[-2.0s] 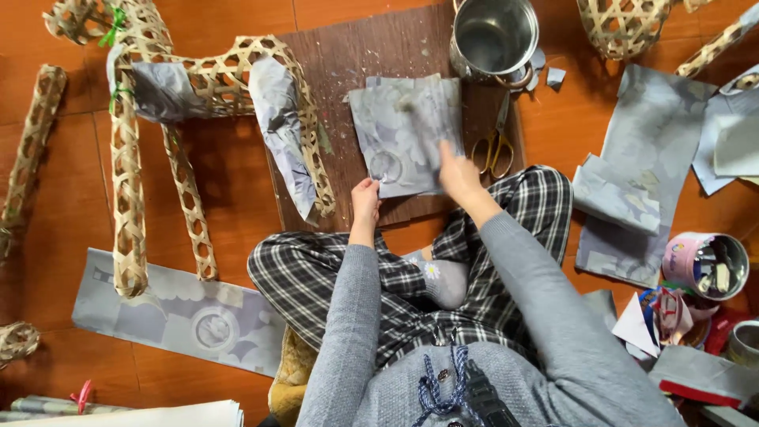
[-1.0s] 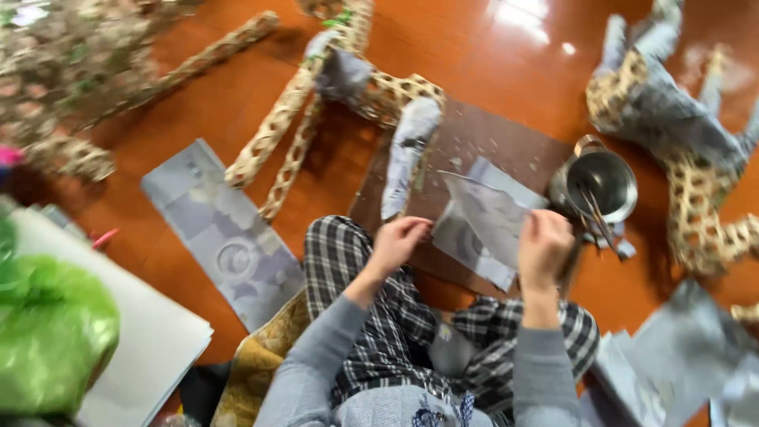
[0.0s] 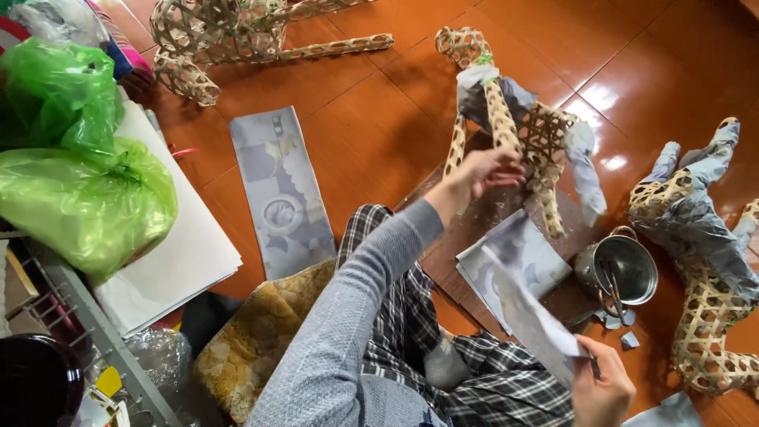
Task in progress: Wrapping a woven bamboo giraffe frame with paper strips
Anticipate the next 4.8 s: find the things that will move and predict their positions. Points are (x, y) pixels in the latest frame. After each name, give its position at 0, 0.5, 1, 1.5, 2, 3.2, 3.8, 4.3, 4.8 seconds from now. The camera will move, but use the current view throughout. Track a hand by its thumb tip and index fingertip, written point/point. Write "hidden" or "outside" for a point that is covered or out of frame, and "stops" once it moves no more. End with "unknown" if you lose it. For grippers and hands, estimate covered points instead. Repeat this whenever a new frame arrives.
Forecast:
woven bamboo giraffe frame: (534, 125) (525, 178) (523, 187) (518, 191) (514, 193) (503, 195) (519, 186) (522, 179) (521, 188)
grey patterned paper sheet: (531, 314) (499, 299) (462, 218) (477, 225) (461, 236) (457, 224) (469, 188) (473, 196) (475, 204)
left hand: (517, 158)/(520, 161) (487, 293)/(504, 276) (479, 151)/(484, 137) (482, 165)/(492, 148) (483, 158)/(491, 143) (484, 173)/(470, 151) (478, 208)/(471, 228) (468, 194)/(461, 185) (496, 184)/(487, 193)
right hand: (580, 351)/(578, 338) (539, 235)/(533, 237) (486, 146)/(494, 151) (461, 171)/(485, 152) (463, 188)/(474, 181) (491, 223)/(482, 217) (471, 194)/(473, 178) (484, 228)/(496, 216) (487, 227)/(483, 226)

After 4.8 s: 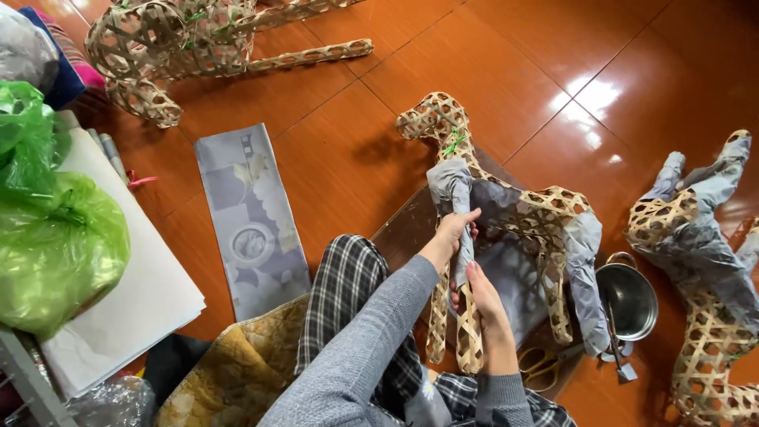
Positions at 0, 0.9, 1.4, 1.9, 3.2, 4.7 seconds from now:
woven bamboo giraffe frame: (510, 208) (515, 86) (407, 114) (396, 107) stops
pair of wooden glue sticks: (613, 336) (613, 336) (613, 336) (613, 336) (590, 335) (465, 354)
grey patterned paper sheet: (461, 225) (550, 188) hidden hidden (418, 186) (418, 186)
grey patterned paper sheet: (516, 285) (516, 285) (516, 285) (506, 290) (486, 285) (482, 280)
left hand: (481, 209)/(473, 216) (404, 229)/(437, 215) (439, 189)/(437, 188) (452, 283)/(451, 280) (435, 273)/(435, 271) (439, 274)/(437, 270)
right hand: (469, 263)/(467, 258) (555, 330)/(536, 278) (493, 343)/(479, 356) (489, 329)/(489, 323) (568, 366)/(571, 351) (459, 403)/(468, 382)

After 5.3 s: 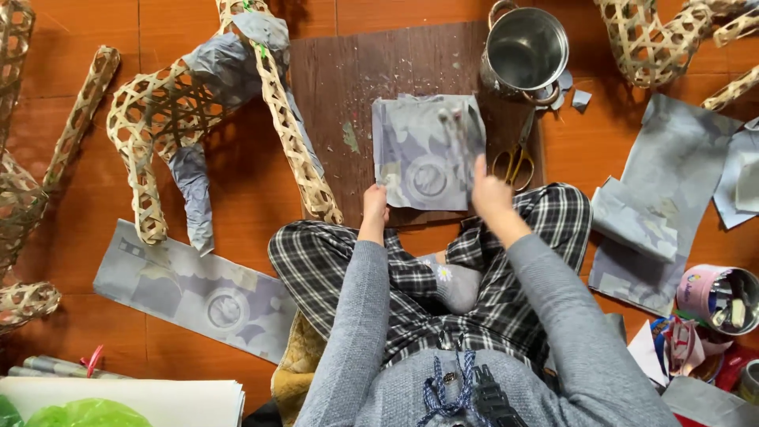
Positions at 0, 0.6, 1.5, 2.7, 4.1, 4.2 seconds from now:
pair of wooden glue sticks: (460, 145) (514, 77) (390, 115) (520, 83) (527, 87) (527, 87)
grey patterned paper sheet: (427, 152) (424, 149) (414, 150) (424, 146) (420, 127) (415, 121)
right hand: (483, 183)/(481, 159) (518, 92)/(522, 89) (420, 158)/(409, 134) (518, 105)/(530, 65) (422, 169)/(421, 166) (436, 155)/(435, 151)

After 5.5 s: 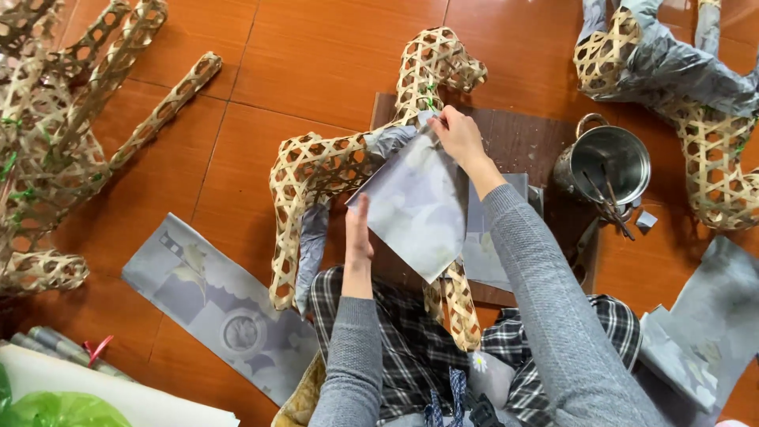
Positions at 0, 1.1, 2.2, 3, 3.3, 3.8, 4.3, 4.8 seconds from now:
woven bamboo giraffe frame: (362, 154) (378, 157) (378, 155) (371, 167) (367, 169) (372, 165) (380, 123) (426, 68)
grey patterned paper sheet: hidden hidden hidden hidden hidden hidden (444, 194) (483, 122)
grey patterned paper sheet: (417, 202) (426, 206) (439, 212) (435, 175) (437, 185) (441, 174) (460, 150) (514, 86)
left hand: (366, 192)/(359, 190) (408, 179)/(410, 164) (454, 160)/(433, 125) (440, 227)/(454, 235) (438, 201)/(411, 187) (468, 194)/(417, 171) (294, 234)/(285, 221) (424, 234)/(428, 242)
right hand: (428, 121)/(441, 127) (417, 169)/(448, 130) (476, 203)/(457, 192) (419, 230)/(429, 228) (445, 259)/(452, 234) (461, 255)/(454, 246) (499, 279)/(499, 243) (603, 207)/(631, 184)

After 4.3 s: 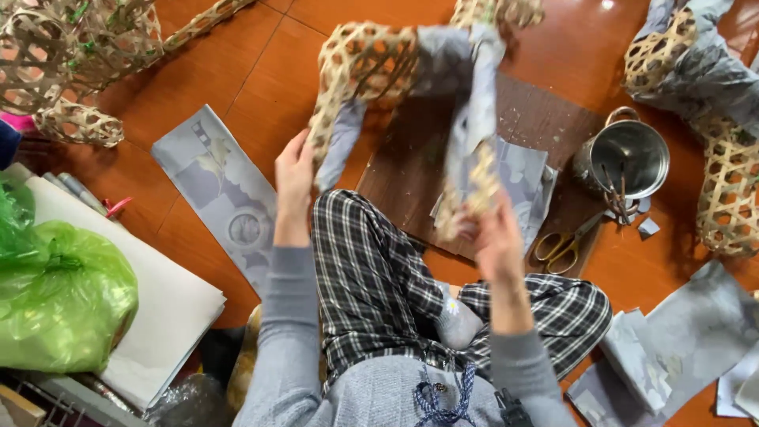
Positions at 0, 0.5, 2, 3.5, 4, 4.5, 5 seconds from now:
woven bamboo giraffe frame: (415, 59) (467, 27) stops
pair of wooden glue sticks: (615, 193) (615, 193) (479, 235) (505, 193) (618, 185) (575, 203) (444, 170)
grey patterned paper sheet: (457, 148) (512, 93) stops
grey patterned paper sheet: (482, 95) (552, 60) stops
grey patterned paper sheet: (519, 190) (519, 190) (473, 197) (462, 201) (472, 194) (475, 187) (473, 187)
left hand: (310, 139)/(305, 127) (428, 179)/(430, 187) (424, 205)/(427, 201) (426, 201)/(425, 203) (423, 200)/(422, 194) (431, 196)/(421, 191) (431, 209)/(431, 199)
right hand: (484, 209)/(493, 181) (604, 197)/(637, 181) (497, 277)/(492, 249) (501, 230)/(510, 210) (626, 203)/(623, 201) (580, 245)/(584, 232) (458, 213)/(457, 188)

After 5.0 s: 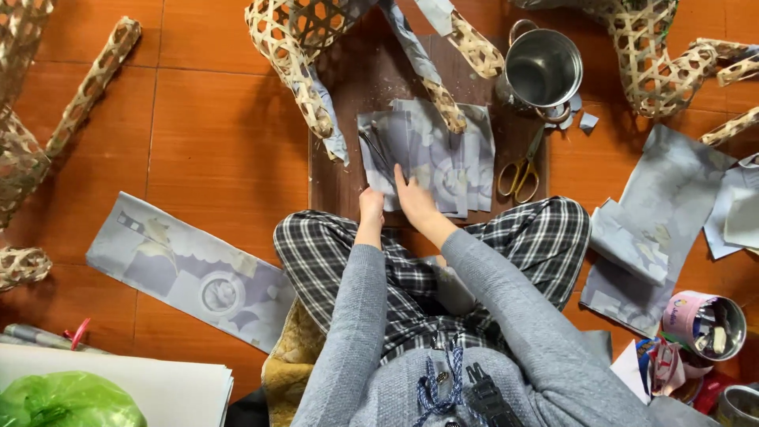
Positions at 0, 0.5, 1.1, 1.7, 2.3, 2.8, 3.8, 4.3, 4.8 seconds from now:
woven bamboo giraffe frame: (334, 14) (334, 14) (334, 14) (334, 14) (334, 14) (329, 6) (357, 81) stops
pair of wooden glue sticks: (379, 152) (442, 172) (454, 221) (517, 103) (548, 99) stops
grey patterned paper sheet: (413, 157) (419, 168) (412, 167) (417, 171) (400, 179) (463, 205) (375, 225) (354, 206) (345, 207)
left hand: (386, 193)/(382, 184) (380, 195)/(379, 191) (379, 195)/(376, 191) (384, 192)/(391, 189) (405, 188)/(401, 186) (289, 130)/(307, 134) (316, 207)/(317, 190) (328, 148)/(315, 125) (318, 142)/(307, 117)
right hand: (409, 188)/(398, 165) (462, 211)/(455, 185) (475, 265)/(471, 241) (525, 162)/(527, 145) (423, 234)/(403, 203) (493, 204)/(484, 200) (332, 139)/(338, 142) (316, 119)/(321, 113) (331, 153)/(337, 139)

